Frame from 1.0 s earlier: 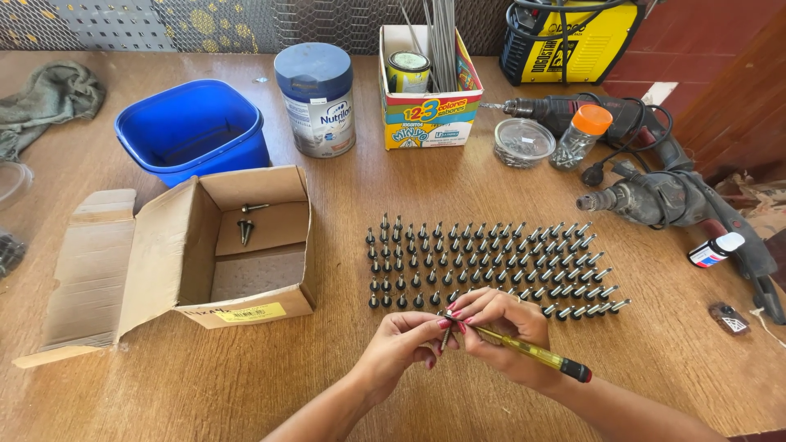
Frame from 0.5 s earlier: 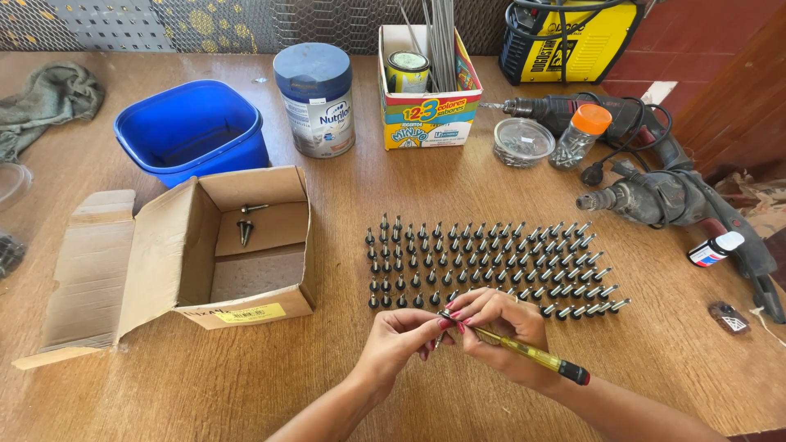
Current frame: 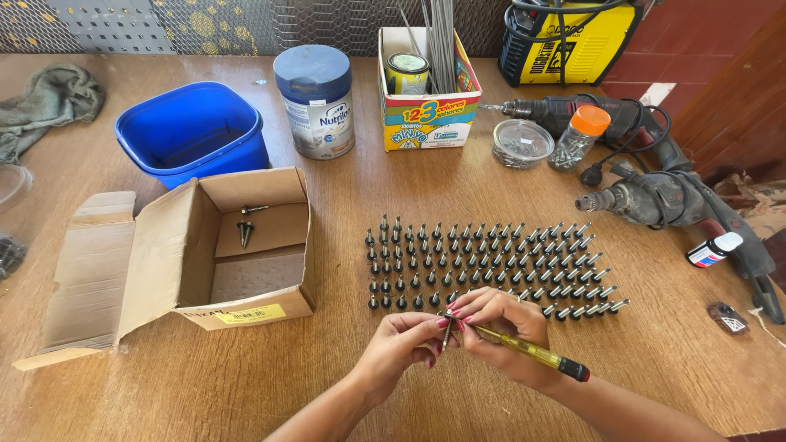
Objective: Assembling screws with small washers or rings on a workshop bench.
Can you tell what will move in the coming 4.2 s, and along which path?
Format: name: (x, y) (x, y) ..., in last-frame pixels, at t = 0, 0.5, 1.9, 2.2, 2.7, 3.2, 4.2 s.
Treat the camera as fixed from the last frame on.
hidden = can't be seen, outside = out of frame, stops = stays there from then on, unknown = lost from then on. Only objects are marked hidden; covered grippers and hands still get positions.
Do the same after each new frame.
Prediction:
yellow screwdriver with black and red cap: (528, 349) (527, 348) (525, 338) (531, 336) (521, 340) (523, 339) (523, 333)

